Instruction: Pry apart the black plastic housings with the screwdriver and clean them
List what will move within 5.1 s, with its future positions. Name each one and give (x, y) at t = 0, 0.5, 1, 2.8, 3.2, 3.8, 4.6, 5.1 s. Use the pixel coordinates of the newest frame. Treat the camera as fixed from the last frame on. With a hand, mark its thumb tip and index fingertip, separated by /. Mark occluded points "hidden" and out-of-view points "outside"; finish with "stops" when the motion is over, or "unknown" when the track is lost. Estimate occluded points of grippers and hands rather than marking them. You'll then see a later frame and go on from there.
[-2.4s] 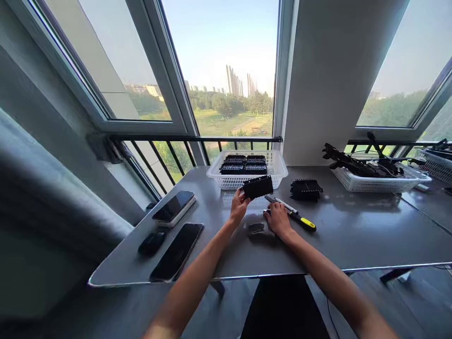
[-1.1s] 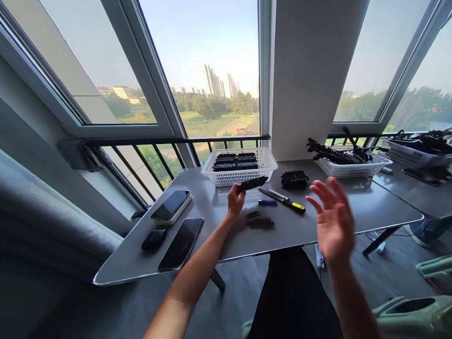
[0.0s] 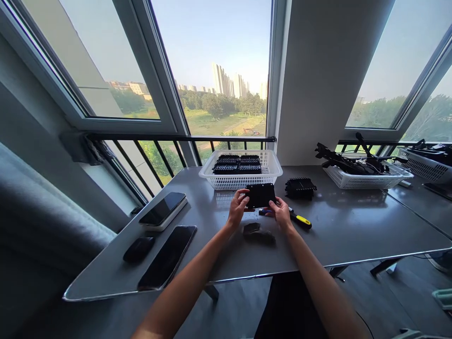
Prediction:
flat metal file with yellow-black handle: (295, 217) (295, 217) (295, 217) (295, 217) (295, 217) (285, 212) (289, 184) (265, 202)

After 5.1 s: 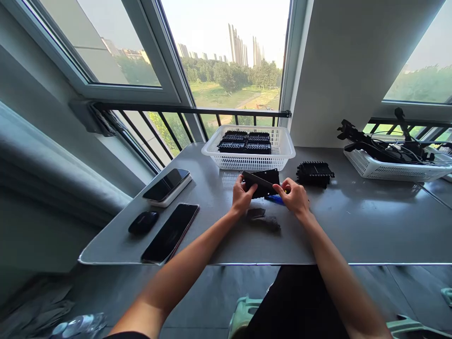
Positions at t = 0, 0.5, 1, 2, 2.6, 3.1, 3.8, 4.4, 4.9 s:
black plastic housing: (261, 183) (262, 184) (262, 185) (262, 183) (262, 184) (263, 185) (264, 184) (263, 183) (273, 193)
flat metal file with yellow-black handle: (273, 187) (280, 185) (282, 185) (294, 180) (279, 188) (274, 191) (283, 185) (292, 181) (297, 176)
left hand: (259, 185)/(251, 178) (259, 186)/(252, 179) (259, 186)/(252, 178) (259, 185)/(251, 178) (260, 186)/(252, 179) (261, 187)/(254, 179) (261, 186)/(252, 179) (259, 185)/(251, 178) (269, 193)/(263, 183)
right hand: (275, 185)/(282, 191) (281, 183)/(289, 191) (283, 183)/(290, 192) (293, 179)/(300, 189) (281, 185)/(288, 193) (275, 187)/(283, 194) (283, 184)/(291, 193) (292, 179)/(297, 189) (280, 183)/(291, 180)

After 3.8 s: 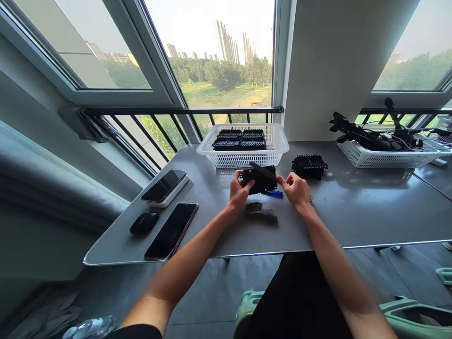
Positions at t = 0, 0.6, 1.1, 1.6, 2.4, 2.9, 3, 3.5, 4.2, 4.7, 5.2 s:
black plastic housing: (258, 179) (257, 178) (268, 186) (262, 186) (263, 174) (257, 183) (256, 183) stops
flat metal file with yellow-black handle: (278, 179) (285, 174) (289, 168) (281, 170) (286, 170) (282, 171) (279, 172) (271, 181) (275, 178) (273, 180) (266, 184)
left hand: (256, 181)/(247, 174) (254, 180)/(246, 173) (264, 186)/(257, 178) (257, 178)/(255, 177) (258, 181)/(251, 173) (260, 181)/(254, 174) (258, 181)/(252, 175) (259, 182)/(251, 177) (257, 182)/(248, 178) stops
right hand: (277, 177)/(286, 185) (285, 172)/(291, 181) (274, 176)/(284, 173) (273, 179)/(280, 187) (277, 175)/(278, 180) (285, 171)/(281, 187) (282, 172)/(282, 188) (272, 180)/(276, 192) (276, 177)/(281, 187) (273, 179)/(277, 190) (267, 181)/(273, 195)

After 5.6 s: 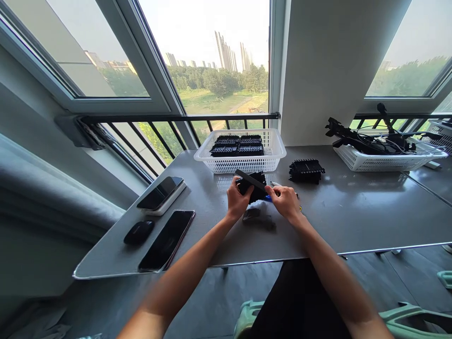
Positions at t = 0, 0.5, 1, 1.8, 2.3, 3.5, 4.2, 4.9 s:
flat metal file with yellow-black handle: (266, 188) (279, 181) (273, 183) (275, 182) (272, 185) (275, 182) (276, 181) (269, 189)
right hand: (266, 186)/(271, 199) (278, 181)/(282, 191) (273, 182)/(278, 193) (275, 181)/(280, 192) (272, 184)/(277, 193) (269, 189)/(272, 196) (276, 181)/(280, 188) (269, 187)/(278, 190)

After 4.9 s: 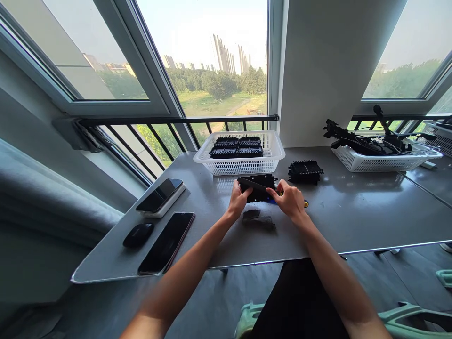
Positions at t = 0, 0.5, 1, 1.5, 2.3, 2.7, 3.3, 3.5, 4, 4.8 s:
black plastic housing: (256, 187) (256, 187) (255, 186) (255, 186) (255, 186) (255, 187) (258, 188) (257, 191) (254, 197) (272, 182)
flat metal file with yellow-black handle: (268, 190) (269, 189) (273, 186) (275, 184) (272, 186) (273, 186) (282, 180) (283, 180) (278, 183) (317, 184)
left hand: (253, 187)/(246, 182) (251, 186)/(244, 182) (251, 185)/(243, 181) (250, 185)/(242, 181) (251, 186)/(243, 181) (252, 187)/(245, 182) (253, 188)/(246, 182) (253, 189)/(246, 182) (248, 195)/(243, 186) (253, 174)/(244, 177)
right hand: (268, 188)/(278, 191) (270, 187)/(280, 192) (273, 185)/(282, 190) (276, 182)/(285, 189) (273, 185)/(281, 191) (273, 185)/(281, 190) (276, 182)/(284, 183) (272, 184)/(281, 180) (266, 186)/(274, 187) (308, 178)/(299, 183)

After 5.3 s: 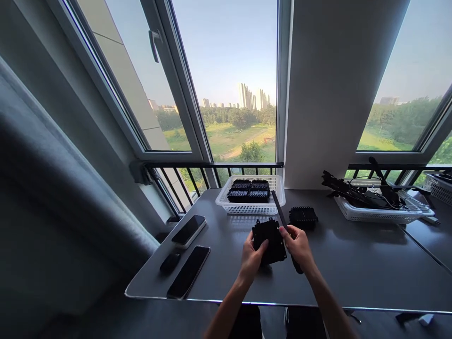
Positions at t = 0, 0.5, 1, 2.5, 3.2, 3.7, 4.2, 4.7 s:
black plastic housing: (268, 242) (264, 238) (262, 238) (269, 237) (265, 233) stops
flat metal file with yellow-black handle: (285, 228) (270, 242) (276, 241) (297, 239) (298, 239) (285, 253) stops
left hand: (270, 239)/(265, 231) (265, 238)/(260, 232) (262, 237)/(257, 231) (251, 231)/(257, 233) (257, 231)/(257, 227) (260, 237)/(259, 230) (261, 233)/(260, 230) (262, 232)/(259, 229)
right hand: (281, 229)/(280, 236) (273, 244)/(275, 262) (277, 242)/(278, 260) (283, 238)/(287, 229) (292, 237)/(291, 242) (282, 254)/(294, 271) stops

